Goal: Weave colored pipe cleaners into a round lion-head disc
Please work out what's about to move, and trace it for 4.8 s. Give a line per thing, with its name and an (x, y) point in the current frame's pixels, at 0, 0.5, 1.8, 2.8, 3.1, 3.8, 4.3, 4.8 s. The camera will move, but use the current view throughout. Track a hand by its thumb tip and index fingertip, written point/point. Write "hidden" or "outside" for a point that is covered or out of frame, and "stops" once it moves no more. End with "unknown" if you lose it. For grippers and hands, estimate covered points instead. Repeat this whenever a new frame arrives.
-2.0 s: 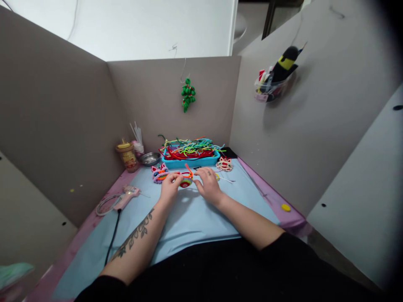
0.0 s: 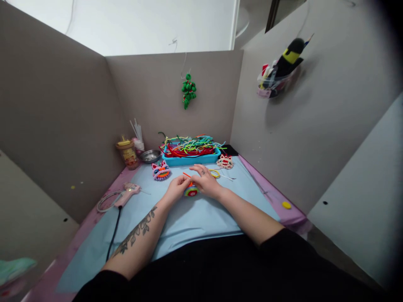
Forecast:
round multicolored pipe cleaner disc: (191, 190) (189, 188) (187, 191) (184, 181) (186, 183) (186, 183) (188, 184) (189, 185)
left hand: (192, 180)/(190, 184) (188, 178)/(187, 181) (191, 181)/(187, 179) (182, 175)/(176, 171) (184, 177)/(178, 172) (186, 178)/(178, 173) (187, 179)/(181, 174) (190, 181)/(184, 175)

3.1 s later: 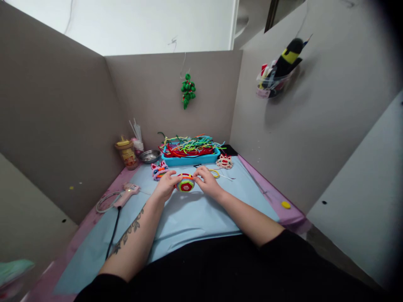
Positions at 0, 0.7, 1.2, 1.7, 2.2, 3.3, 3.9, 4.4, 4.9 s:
left hand: (184, 177)/(178, 172) (186, 178)/(178, 173) (187, 179)/(181, 174) (189, 181)/(184, 175) (188, 180)/(182, 174) (191, 183)/(187, 181) (190, 181)/(184, 176) stops
right hand: (195, 177)/(193, 179) (192, 178)/(193, 179) (191, 181)/(192, 182) (192, 185)/(195, 186) (192, 182)/(194, 183) (195, 177)/(195, 172) (198, 177)/(195, 178) (198, 175)/(198, 173) (194, 178)/(197, 174)

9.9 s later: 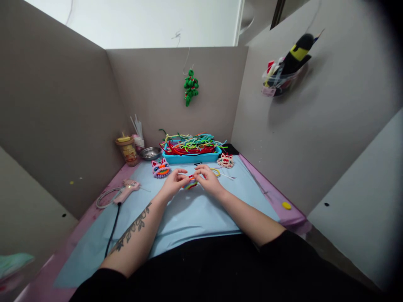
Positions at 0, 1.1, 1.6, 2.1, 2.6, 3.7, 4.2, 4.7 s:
round multicolored pipe cleaner disc: (191, 182) (192, 180) (193, 180) (193, 174) stops
right hand: (196, 175)/(194, 175) (195, 177)/(196, 177) (194, 177)/(196, 176) (192, 177)/(194, 163) (194, 178)/(193, 164) stops

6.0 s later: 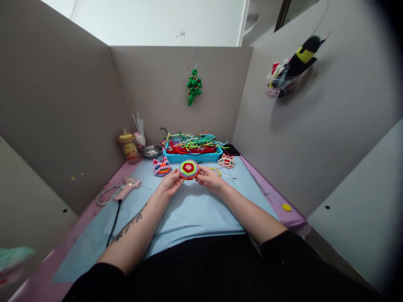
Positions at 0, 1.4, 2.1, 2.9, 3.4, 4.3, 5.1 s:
round multicolored pipe cleaner disc: (189, 169) (187, 174) (191, 177) stops
left hand: (182, 171)/(179, 170) (192, 178)/(188, 165) (192, 180)/(194, 169) (190, 182)/(195, 171) (192, 180)/(193, 168) stops
right hand: (197, 176)/(193, 167) (191, 184)/(191, 181) (193, 178)/(195, 181) (193, 183)/(197, 185) (194, 179)/(197, 181) (195, 176)/(198, 178) (195, 178)/(197, 173)

